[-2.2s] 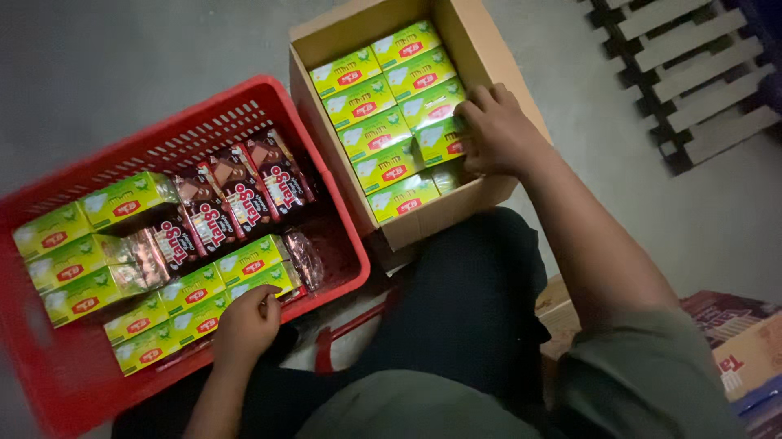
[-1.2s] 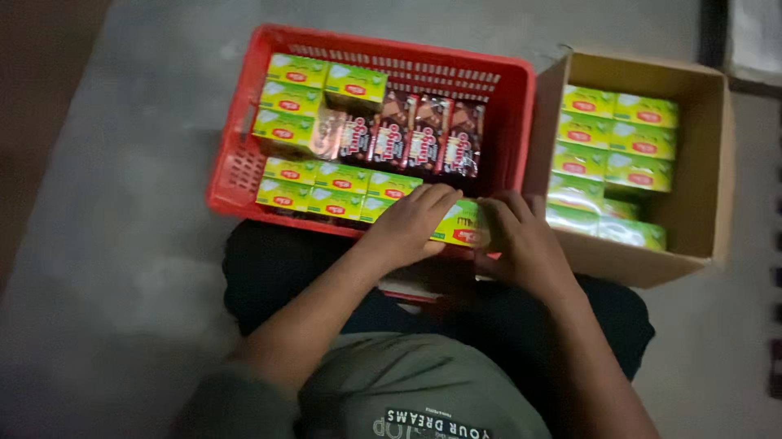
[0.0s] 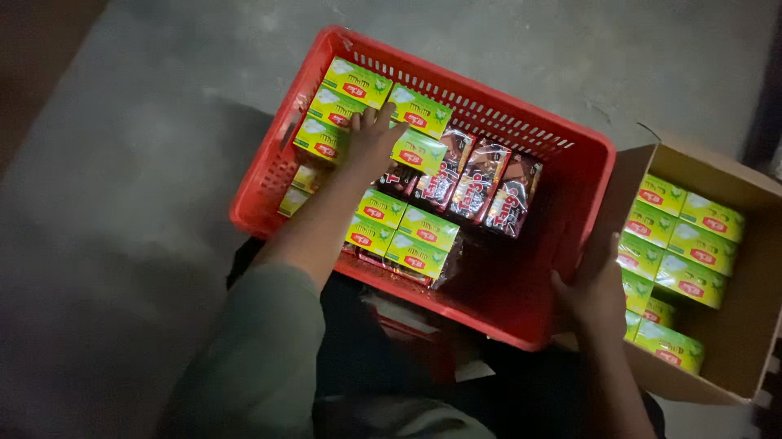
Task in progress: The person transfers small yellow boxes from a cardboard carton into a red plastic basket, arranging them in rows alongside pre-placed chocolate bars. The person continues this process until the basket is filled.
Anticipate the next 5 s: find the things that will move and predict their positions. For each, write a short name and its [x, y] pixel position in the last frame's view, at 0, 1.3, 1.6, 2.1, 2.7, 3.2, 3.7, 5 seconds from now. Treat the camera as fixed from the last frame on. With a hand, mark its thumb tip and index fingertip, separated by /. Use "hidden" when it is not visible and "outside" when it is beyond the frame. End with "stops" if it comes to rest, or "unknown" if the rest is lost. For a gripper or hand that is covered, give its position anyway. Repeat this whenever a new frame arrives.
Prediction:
yellow-green tea box: [668, 348] [668, 348] [668, 348] [668, 348] [668, 348] [673, 335] [676, 336] [754, 337]
left hand: [392, 163]/[404, 128] [408, 148]/[422, 125] [408, 159]/[419, 128] [442, 262]/[446, 254] [456, 278]/[456, 272] [451, 273]/[453, 267] [449, 271]/[454, 267] [456, 274]/[457, 271]
right hand: [551, 274]/[616, 237] [551, 270]/[614, 230] [550, 273]/[614, 232] [557, 261]/[605, 242] [654, 315]/[660, 298] [676, 361]/[676, 348] [679, 366]/[669, 305] [760, 388]/outside

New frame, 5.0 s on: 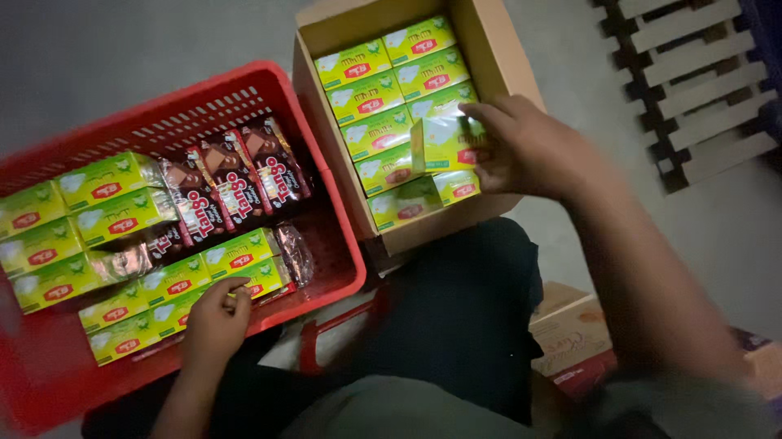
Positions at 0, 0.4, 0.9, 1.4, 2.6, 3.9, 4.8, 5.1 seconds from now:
yellow-green tea box: [450, 144] [377, 197] [252, 291] [171, 279] [168, 227] [145, 243] [134, 244] [134, 244]
left hand: [244, 291]/[250, 285] [246, 303]/[248, 289] [229, 347]/[193, 301] [144, 331]/[99, 295] [169, 247]/[137, 213] [173, 263]/[141, 237] [248, 302]/[252, 290] [249, 301]/[253, 291]
right hand: [482, 179]/[463, 110] [392, 243]/[373, 185] [280, 338]/[225, 289] [302, 227]/[318, 167] [303, 224]/[326, 160] [307, 230]/[330, 167] [420, 167]/[400, 147] [435, 169]/[403, 156]

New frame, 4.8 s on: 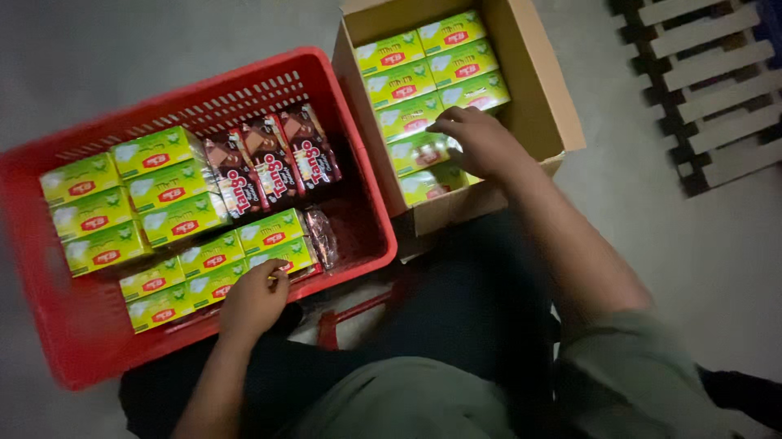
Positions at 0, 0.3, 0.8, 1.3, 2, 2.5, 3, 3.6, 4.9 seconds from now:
yellow-green tea box: [419, 152] [420, 152] [435, 147] [460, 132] [335, 253] [283, 267] [220, 155] [213, 136] [220, 132]
left hand: [284, 276]/[286, 267] [284, 276]/[286, 269] [279, 278]/[284, 268] [281, 271]/[287, 267] [303, 294]/[274, 246] [262, 302]/[250, 256] [203, 188]/[183, 147] [209, 150]/[200, 134] [276, 193]/[272, 178]
right hand: [450, 154]/[432, 134] [462, 159]/[433, 145] [474, 158]/[444, 122] [497, 155]/[479, 109] [381, 275]/[346, 222] [342, 225]/[328, 181] [348, 185]/[375, 131] [341, 182]/[371, 131] [340, 180]/[367, 129]

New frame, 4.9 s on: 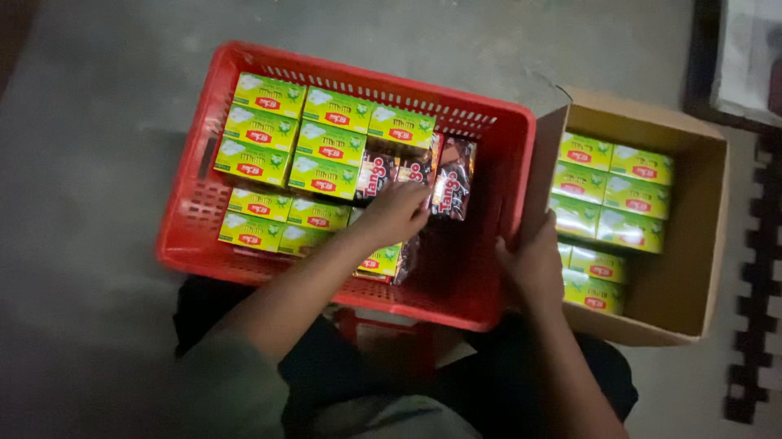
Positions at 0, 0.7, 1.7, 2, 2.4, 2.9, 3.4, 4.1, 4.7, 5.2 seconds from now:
yellow-green tea box: [563, 255] hidden [550, 262] [552, 271] [629, 258] [523, 299] [437, 303] [408, 203] [406, 161] [403, 159]
left hand: [430, 210]/[434, 195] [407, 282]/[407, 271] [410, 272]/[414, 262] [411, 270]/[416, 261] [413, 270]/[418, 260] [416, 294]/[428, 275] [414, 326]/[437, 284] [382, 229]/[393, 182] [383, 177]/[402, 135] [394, 176]/[398, 130]
right hand: [501, 240]/[551, 213] [553, 241]/[565, 231] [568, 289]/[569, 252] [582, 303]/[580, 262] [632, 296]/[674, 256] [545, 349]/[564, 289] [464, 343]/[457, 283] [510, 242]/[549, 231] [505, 243]/[542, 246] [506, 241]/[543, 244]

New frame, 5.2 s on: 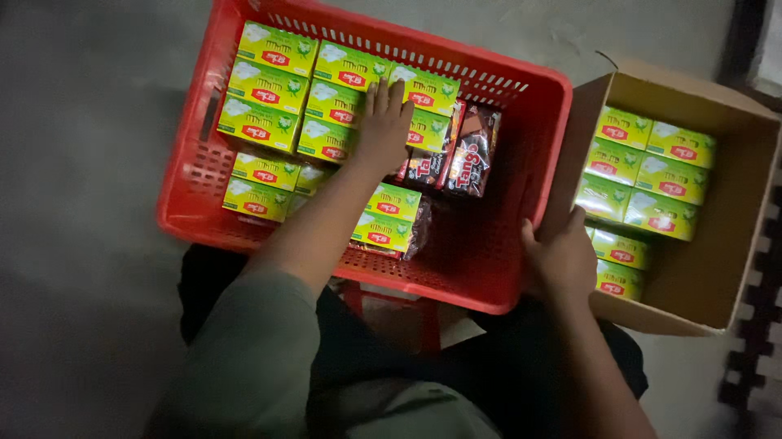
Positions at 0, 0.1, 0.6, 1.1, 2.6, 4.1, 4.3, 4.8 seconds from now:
yellow-green tea box: [660, 216] [660, 216] [660, 216] [660, 216] [650, 213] [493, 274] [453, 280] [397, 216]
left hand: [405, 148]/[411, 96] [412, 147]/[421, 94] [421, 155]/[433, 123] [440, 259]/[436, 249] [444, 257]/[440, 264] [460, 311]/[489, 251] [433, 306]/[461, 256] [369, 245]/[376, 196]
right hand: [524, 222]/[563, 227] [523, 223]/[564, 227] [518, 227]/[562, 218] [529, 225]/[574, 212] [647, 243]/[679, 202] [509, 319]/[531, 264] [473, 320]/[483, 261] [522, 219]/[586, 184]

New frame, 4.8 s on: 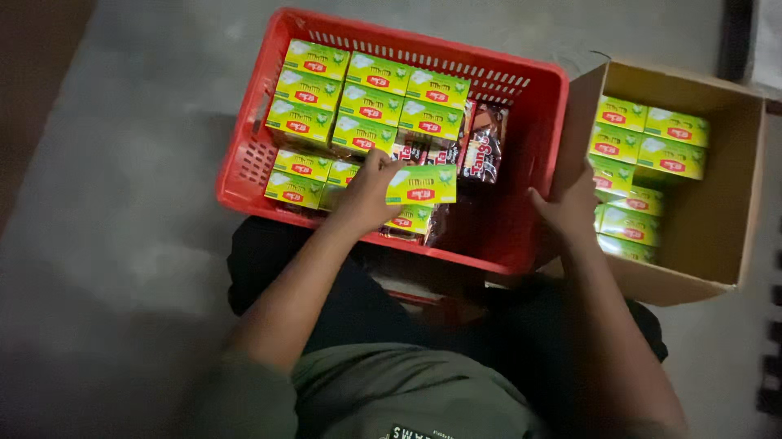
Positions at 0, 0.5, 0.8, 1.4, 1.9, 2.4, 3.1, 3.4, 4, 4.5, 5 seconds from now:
yellow-green tea box: [422, 185] [436, 158] [432, 155] [430, 152] stops
yellow-green tea box: [611, 177] [611, 177] [611, 177] [611, 177] [611, 177] [611, 177] [611, 177] [611, 177] [604, 174] [600, 179] [636, 183]
left hand: [399, 210]/[404, 168] [410, 171]/[423, 138] [408, 171]/[417, 137] [407, 169]/[415, 133] [409, 170]/[426, 137] [435, 205]/[442, 192] [448, 230]/[444, 230] [453, 229]/[446, 236] [446, 227]/[441, 233] [445, 226]/[440, 234] [447, 221]/[444, 228]
right hand: [533, 193]/[588, 158] [530, 211]/[554, 166] [531, 209]/[555, 166] [532, 207]/[556, 165] [532, 206]/[556, 165] [529, 205]/[553, 165] [578, 190]/[596, 166] [633, 200]/[642, 172] [615, 201]/[611, 175] [601, 213]/[618, 180] [634, 214]/[662, 183]

